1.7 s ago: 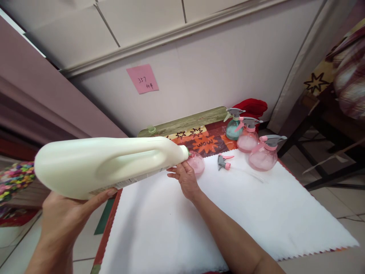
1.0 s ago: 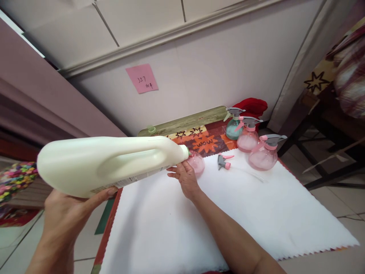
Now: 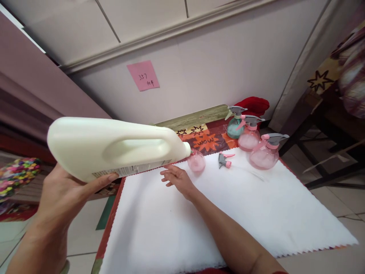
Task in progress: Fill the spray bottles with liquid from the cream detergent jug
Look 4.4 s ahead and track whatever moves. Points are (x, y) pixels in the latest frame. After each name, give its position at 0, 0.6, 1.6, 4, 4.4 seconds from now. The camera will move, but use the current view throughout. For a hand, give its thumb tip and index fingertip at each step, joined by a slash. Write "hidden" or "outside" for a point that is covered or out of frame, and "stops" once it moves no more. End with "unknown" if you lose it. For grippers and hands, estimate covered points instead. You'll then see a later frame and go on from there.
cream detergent jug: (115, 148) (115, 143) (119, 133) hidden (150, 187)
left hand: (118, 173)/(100, 162) (120, 167)/(102, 155) (123, 160)/(100, 130) unknown
right hand: (165, 174)/(163, 167) (164, 174)/(162, 168) (164, 175)/(161, 169) (228, 167)/(226, 166) (226, 168)/(227, 163)

